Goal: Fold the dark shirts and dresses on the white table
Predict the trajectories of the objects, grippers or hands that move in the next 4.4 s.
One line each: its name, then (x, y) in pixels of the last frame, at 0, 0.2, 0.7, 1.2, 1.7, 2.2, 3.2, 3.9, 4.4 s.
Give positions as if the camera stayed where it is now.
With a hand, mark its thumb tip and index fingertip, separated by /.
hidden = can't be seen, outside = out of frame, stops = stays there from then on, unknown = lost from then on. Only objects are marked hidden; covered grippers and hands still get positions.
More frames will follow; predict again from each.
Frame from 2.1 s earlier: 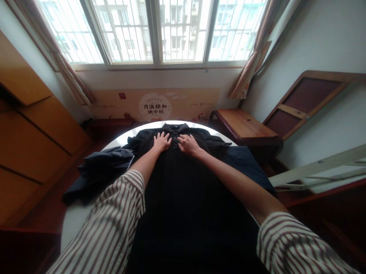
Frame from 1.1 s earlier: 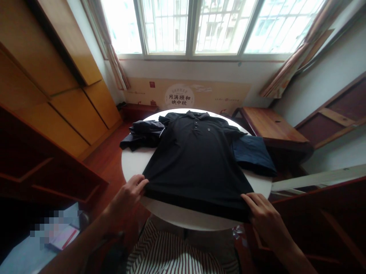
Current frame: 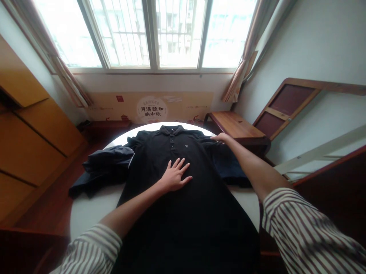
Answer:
left hand: (192, 178)/(190, 164) (192, 178)/(190, 164) (192, 178)/(190, 164) (193, 178)/(190, 164) (193, 178)/(190, 164) (193, 179)/(190, 164) (140, 136)/(139, 138) (165, 146)/(161, 142) (161, 144)/(158, 138)

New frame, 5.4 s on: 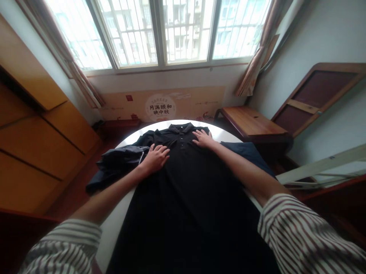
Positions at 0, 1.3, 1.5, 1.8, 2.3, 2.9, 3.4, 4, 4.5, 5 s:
black polo shirt: (184, 179) (188, 196) (190, 197) (190, 200) (190, 201) (186, 191) (187, 190) (189, 187) (182, 152) (181, 151)
left hand: (168, 157)/(171, 152) outside/(133, 265) outside/(134, 266) outside/(126, 264) outside unknown
right hand: (192, 141)/(192, 136) outside/(258, 258) outside/(273, 265) outside/(276, 270) outside/(291, 273) outside/(284, 257) unknown

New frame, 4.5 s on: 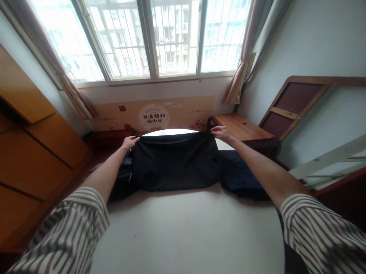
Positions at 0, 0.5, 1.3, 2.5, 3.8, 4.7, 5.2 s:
black polo shirt: (176, 163) (175, 162) (175, 160) (186, 235) (186, 231) (183, 231) (215, 251)
left hand: (144, 136)/(139, 139) (142, 138)/(141, 138) (146, 172)/(155, 169) (146, 175)/(149, 173) (134, 203)/(125, 192) (131, 248)/(131, 217) (228, 244)/(207, 194)
right hand: (208, 131)/(211, 132) (201, 135)/(203, 134) (214, 171)/(202, 168) (198, 171)/(193, 165) (210, 170)/(210, 167) (193, 187)/(194, 172) (181, 192)/(183, 186)

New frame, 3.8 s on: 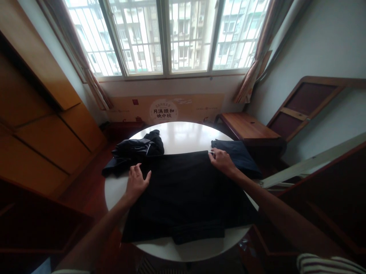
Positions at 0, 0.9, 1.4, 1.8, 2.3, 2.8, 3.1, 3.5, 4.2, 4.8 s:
black polo shirt: (186, 194) (184, 193) (204, 196) (210, 186) (211, 190) (211, 191) (199, 185) (186, 187) (186, 178) (184, 188)
left hand: (149, 171)/(142, 163) (148, 193)/(146, 180) (213, 187)/(203, 161) (262, 207)/(247, 182) (184, 158)/(178, 153) (200, 194)/(189, 168) (185, 182)/(177, 162) (173, 188)/(173, 175) (209, 210)/(211, 204) (163, 227)/(168, 210)
right hand: (209, 154)/(210, 152) (194, 165)/(196, 156) (185, 161)/(187, 159) (212, 159)/(209, 153) (230, 191)/(228, 179) (238, 203)/(240, 192) (220, 200)/(219, 185) (202, 171)/(205, 174) (196, 148)/(195, 149) (164, 154)/(166, 154)

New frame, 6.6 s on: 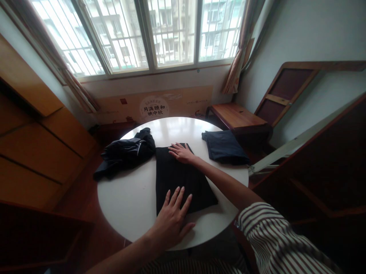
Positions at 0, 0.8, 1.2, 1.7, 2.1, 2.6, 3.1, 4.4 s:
black polo shirt: (182, 175) (180, 180) (181, 180) (182, 177) (180, 171) (180, 164) (182, 167) (178, 177)
left hand: (192, 224)/(192, 197) (165, 169)/(155, 161) (167, 171)/(161, 158) (159, 165)/(152, 153) (166, 174)/(152, 160) (163, 160)/(156, 156) (168, 167)/(158, 158) (160, 191)/(168, 184)
right hand: (170, 153)/(168, 149) (188, 166)/(197, 165) (187, 168)/(189, 159) (193, 153)/(199, 147) (192, 159)/(195, 141) (189, 150)/(194, 141) (195, 159)/(198, 147) (206, 180)/(199, 185)

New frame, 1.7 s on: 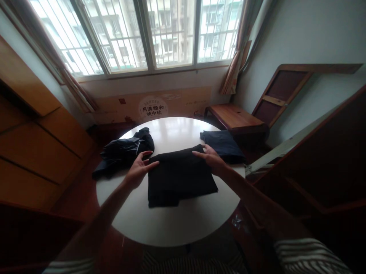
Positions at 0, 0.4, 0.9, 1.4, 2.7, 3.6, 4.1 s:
black polo shirt: (181, 175) (179, 168) (179, 162) (181, 164) (176, 174) (175, 172) (172, 173)
left hand: (158, 163)/(152, 152) (165, 172)/(152, 158) (162, 158)/(155, 155) (167, 166)/(157, 157) (159, 188)/(167, 182) (163, 190)/(166, 178) (170, 148)/(163, 154)
right hand: (192, 151)/(198, 145) (190, 158)/(194, 140) (187, 148)/(192, 140) (193, 157)/(197, 145) (204, 177)/(197, 183) (198, 186)/(187, 174) (189, 172)/(188, 175)

